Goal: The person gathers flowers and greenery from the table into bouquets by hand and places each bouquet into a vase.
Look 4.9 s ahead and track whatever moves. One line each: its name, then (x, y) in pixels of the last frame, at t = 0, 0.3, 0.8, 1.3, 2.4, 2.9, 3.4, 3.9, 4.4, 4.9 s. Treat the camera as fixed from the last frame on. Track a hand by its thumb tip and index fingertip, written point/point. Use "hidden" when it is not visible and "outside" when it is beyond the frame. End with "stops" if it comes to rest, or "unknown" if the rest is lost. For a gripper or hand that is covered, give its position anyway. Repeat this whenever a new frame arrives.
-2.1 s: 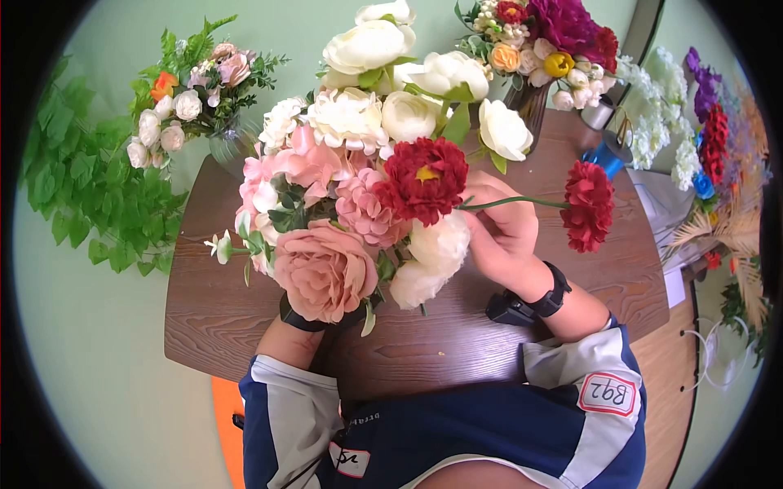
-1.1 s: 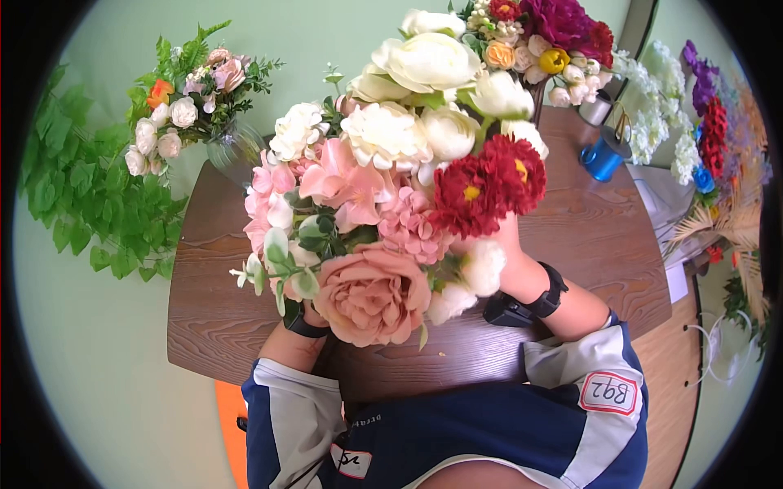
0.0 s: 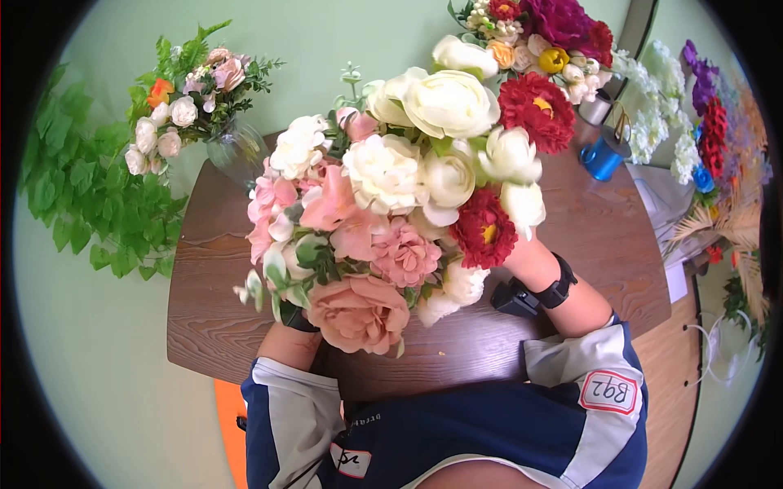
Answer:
pink and white mixed bouquet: (391, 196) (396, 202) (371, 201) (338, 173) (273, 161) (276, 160) (320, 164) (351, 168) (378, 187) (333, 148)
red flower stem: (536, 114) (513, 139) (501, 163) (427, 68) (331, 33) (324, 35) (398, 48) (438, 54) (451, 73) (387, 40)
red flower stem: hidden hidden hidden (377, 287) (391, 239) (398, 65) (445, 136) (499, 135) (508, 170) (433, 127)
yellow flower stem: hidden hidden hidden (404, 212) (404, 212) (404, 212) (404, 212) (404, 212) (425, 241) (440, 262)
left hand: (336, 231)/(342, 213) (337, 228)/(345, 217) (333, 187)/(344, 192) (291, 220)/(309, 234) (279, 246)/(287, 260) (303, 253)/(305, 254) (331, 263)/(336, 257) (346, 273)/(350, 236) (379, 231)/(377, 201) (334, 283)/(332, 259)
right hand: (446, 215)/(451, 190) (438, 235)/(430, 200) (435, 226)/(431, 210) (423, 218)/(413, 204) (399, 255)/(408, 245) (414, 216)/(420, 217) (410, 232)/(410, 230) (416, 237)/(407, 231) (402, 262)/(401, 245) (425, 232)/(437, 217)

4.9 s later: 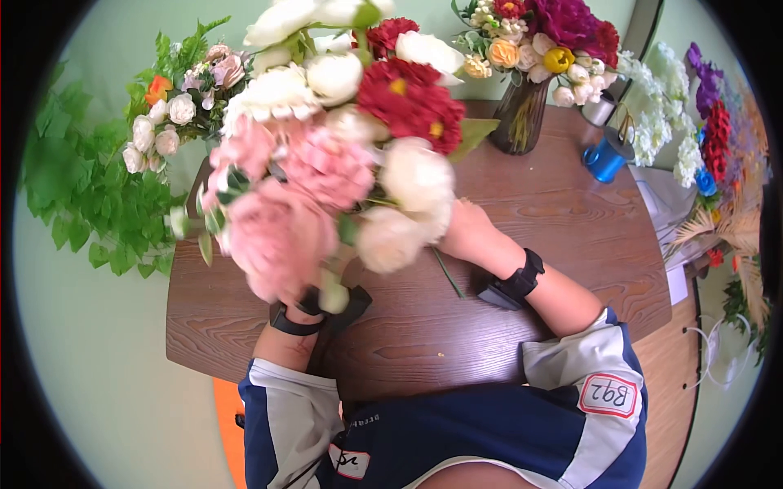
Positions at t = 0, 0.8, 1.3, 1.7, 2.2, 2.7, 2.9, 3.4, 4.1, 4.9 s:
pink and white mixed bouquet: (333, 147) (295, 136) (316, 138) (339, 140) (369, 131) (370, 135) (377, 144) (360, 142) (353, 147) (378, 180)
red flower stem: (389, 37) (346, 37) (360, 41) (407, 57) (434, 61) (433, 49) (434, 50) (416, 43) (416, 47) (480, 113)
red flower stem: (434, 126) (367, 112) (394, 106) (438, 116) (475, 109) (481, 106) (483, 113) (472, 101) (458, 107) hidden
yellow flower stem: (440, 263) (407, 59) (507, 199) (432, 222) (444, 136) (443, 148) (450, 161) (452, 163) (452, 179) (395, 285)
left hand: (333, 283)/(331, 259) (335, 182)/(341, 170) (373, 201)/(376, 193) (363, 231)/(366, 208) (386, 230)/(385, 216) (404, 243)/(372, 191) (393, 249)/(367, 212) (390, 231)/(373, 183) (399, 205)/(400, 196) (313, 270)/(318, 236)
right hand: (425, 232)/(438, 217) (437, 191)/(446, 188) (416, 258)/(410, 249) (399, 254)/(402, 251) (396, 241)/(399, 246) (407, 240)/(419, 237) (403, 236)/(406, 226) (390, 256)/(411, 245) (393, 262)/(391, 253) (432, 264)/(426, 242)

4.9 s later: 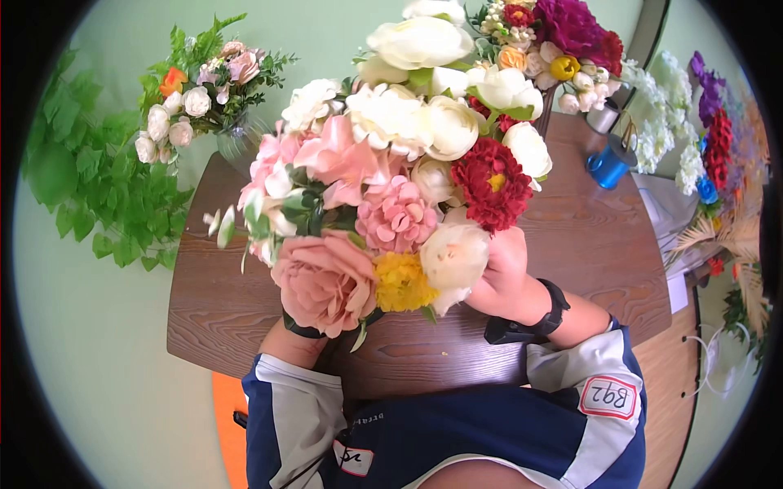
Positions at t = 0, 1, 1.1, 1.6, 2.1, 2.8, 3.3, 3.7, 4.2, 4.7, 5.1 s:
pink and white mixed bouquet: (391, 177) (232, 124) (231, 127) (309, 131) (298, 82) (245, 33) (222, 38) (271, 9) (296, 4) (299, 10) (359, 15)
yellow flower stem: (404, 281) (225, 157) (217, 166) (268, 175) (248, 123) (220, 86) (201, 92) outside hidden hidden hidden
left hand: (324, 263)/(329, 231) (300, 143)/(284, 182) (310, 146)/(294, 184) (400, 186)/(373, 222) (418, 117)/(389, 156) (358, 29)/(341, 65) (330, 28)/(317, 68) (370, 9)/(354, 41) (395, 4)/(372, 28) (394, 7)/(379, 30) (413, 8)/(395, 27)
right hand: (442, 260)/(437, 238) (416, 244)/(395, 219) (415, 246)/(397, 217) (394, 253)/(394, 270) (412, 210)/(412, 214) (415, 216)/(427, 221) (430, 138)/(442, 112) (373, 100)/(382, 87) (383, 90)/(385, 97) (393, 89)/(390, 95) (399, 89)/(399, 96)

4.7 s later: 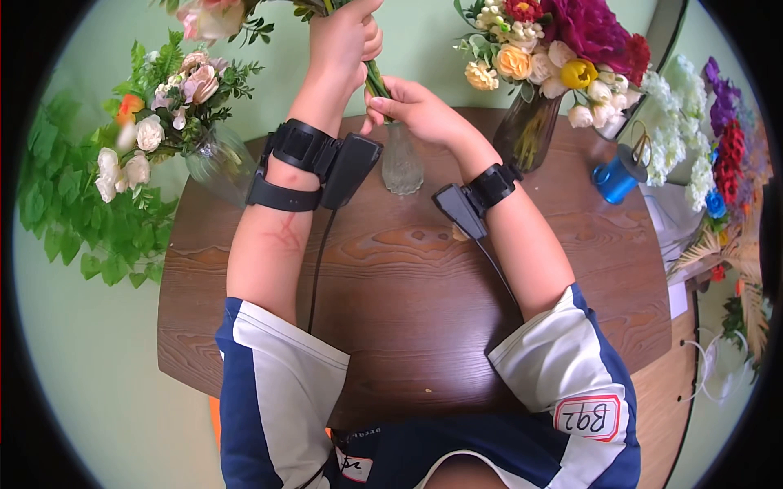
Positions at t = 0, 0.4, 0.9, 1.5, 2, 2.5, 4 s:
pink and white mixed bouquet: (251, 15) (324, 13) (333, 18) (352, 36) (352, 47) (360, 59) (383, 63)
yellow flower stem: hidden hidden hidden (391, 25) (370, 36) (402, 45) (427, 71)
left hand: (367, 0)/(347, 30) (391, 0)/(368, 25) (415, 18)/(390, 45) (416, 57)/(394, 81) (416, 77)/(390, 99) (421, 89)/(400, 111) (413, 102)/(421, 114)
right hand: (369, 100)/(366, 107) (376, 101)/(376, 108) (383, 113)/(384, 118) (387, 125)/(375, 117) (380, 139)/(379, 115) (387, 142)/(389, 106) (386, 146)/(386, 119)

